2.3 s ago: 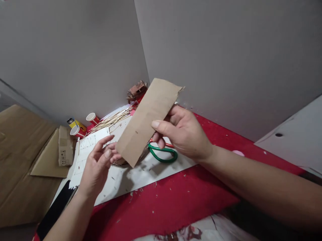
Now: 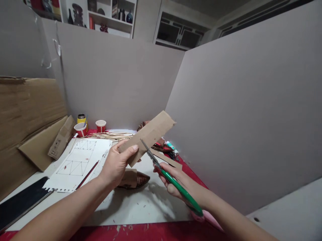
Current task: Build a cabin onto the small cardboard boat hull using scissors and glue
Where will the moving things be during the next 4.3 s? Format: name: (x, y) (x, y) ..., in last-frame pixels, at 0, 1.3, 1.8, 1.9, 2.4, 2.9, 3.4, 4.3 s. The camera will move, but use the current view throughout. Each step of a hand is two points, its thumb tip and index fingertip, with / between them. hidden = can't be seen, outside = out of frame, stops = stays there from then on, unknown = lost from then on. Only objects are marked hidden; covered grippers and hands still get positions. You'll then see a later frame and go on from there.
wide brown cardboard strip: (148, 137) (148, 140) (150, 147) (148, 149) (150, 154) stops
scissors with green and orange handles: (162, 171) (162, 174) (156, 168) (156, 167) (165, 160) (157, 176) (159, 179) (159, 175)
left hand: (140, 145)/(137, 143) (140, 142)/(140, 143) (144, 149)/(141, 151) (142, 148)/(140, 151) (138, 145)/(131, 143) (142, 148)/(136, 147) (145, 151)/(139, 150) (143, 150)/(138, 147)
right hand: (161, 187)/(155, 177) (155, 179)/(163, 186) (151, 172)/(161, 185) (150, 168)/(161, 183) (165, 163)/(160, 174) (152, 186)/(153, 183) (152, 188)/(155, 187) (152, 177)/(157, 185)

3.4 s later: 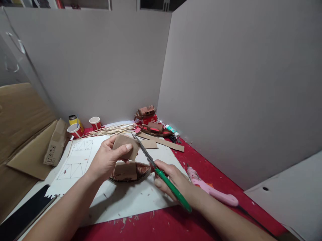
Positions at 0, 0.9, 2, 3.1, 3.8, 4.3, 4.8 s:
left hand: (134, 145)/(130, 144) (134, 144)/(130, 141) (135, 156)/(131, 151) (134, 143)/(132, 137) (133, 149)/(128, 151) (137, 146)/(132, 150) (135, 147)/(133, 150)
right hand: (150, 180)/(154, 177) (149, 168)/(156, 175) (151, 181)/(157, 176) (150, 171)/(159, 175) (149, 176)/(156, 175) (152, 177)/(153, 178) (156, 177)/(154, 180)

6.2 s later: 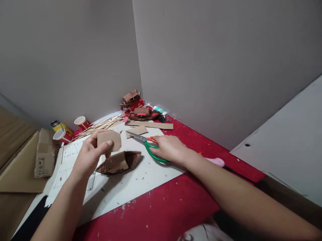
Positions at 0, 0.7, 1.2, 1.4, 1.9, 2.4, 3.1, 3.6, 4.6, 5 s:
small cardboard panel: (110, 142) (123, 147) (131, 147) (130, 148) (128, 154) (128, 158) (127, 161) (125, 164) (123, 175) (125, 180)
small cardboard boat hull with plain canopy: (119, 163) (119, 163) (119, 163) (116, 162) (118, 171) (120, 168) (120, 169) (121, 168) (121, 171) (119, 174)
left hand: (115, 141)/(111, 135) (128, 147)/(129, 143) (110, 144)/(108, 138) (105, 151)/(106, 148) (109, 161)/(112, 161) (123, 147)/(129, 146) (125, 150)/(126, 153) (125, 151)/(127, 155) (122, 152)/(126, 148) (91, 156)/(93, 152)
right hand: (150, 147)/(155, 148) (131, 164)/(130, 145) (136, 152)/(131, 144) (135, 153)/(131, 143) (134, 161)/(127, 148) (133, 160)/(126, 153) (144, 151)/(141, 154) (140, 154)/(137, 157) (139, 165)/(135, 167) (140, 170)/(138, 172)

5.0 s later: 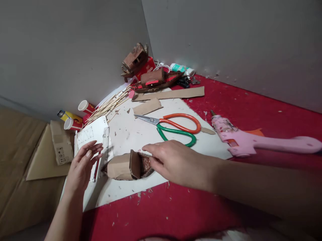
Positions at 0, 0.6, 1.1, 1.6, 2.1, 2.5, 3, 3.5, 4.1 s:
small cardboard panel: (135, 164) (135, 164) (135, 164) (139, 170) (136, 173) (135, 173) (134, 174) (131, 171) (132, 175)
small cardboard boat hull with plain canopy: (126, 166) (126, 174) (129, 174) (129, 175) (129, 174) (129, 173) (128, 173) stops
left hand: (92, 149)/(95, 143) (95, 175)/(96, 165) (101, 179)/(98, 166) (115, 182)/(109, 170) (115, 181)/(110, 168) (114, 182)/(110, 167) (111, 183)/(105, 168) (124, 183)/(122, 182) (123, 185)/(124, 182)
right hand: (152, 159)/(150, 161) (150, 173)/(146, 174) (142, 172)/(127, 158) (136, 173)/(134, 172) (132, 176)/(132, 177) (131, 176)/(132, 178) (132, 175)/(131, 179) (152, 148)/(157, 145) (177, 136)/(173, 133)

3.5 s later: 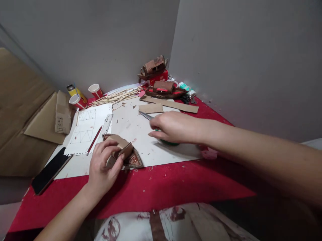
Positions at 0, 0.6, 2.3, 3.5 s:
small cardboard panel: (125, 151) (125, 154) (123, 154) (119, 155)
scissors with green and orange handles: (155, 123) (159, 123) hidden (173, 152)
left hand: (122, 154)/(122, 151) (120, 156)/(123, 152) (118, 155)/(122, 153) (110, 152)/(104, 152)
right hand: (150, 136)/(154, 135) (170, 134)/(168, 131) unknown

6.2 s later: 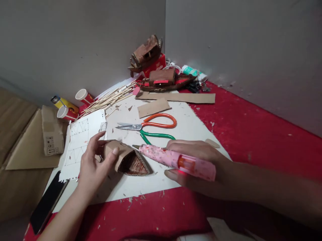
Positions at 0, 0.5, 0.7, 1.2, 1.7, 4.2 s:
pink hot glue gun: (176, 160) (170, 186) (166, 188) (162, 184) (163, 181) (166, 192)
left hand: (117, 148)/(106, 133) (118, 147)/(116, 142) stops
right hand: (166, 170)/(177, 174) (170, 187)/(174, 181) (166, 187)/(175, 187) (168, 183)/(173, 182) (168, 183)/(175, 179) (162, 197)/(168, 189)

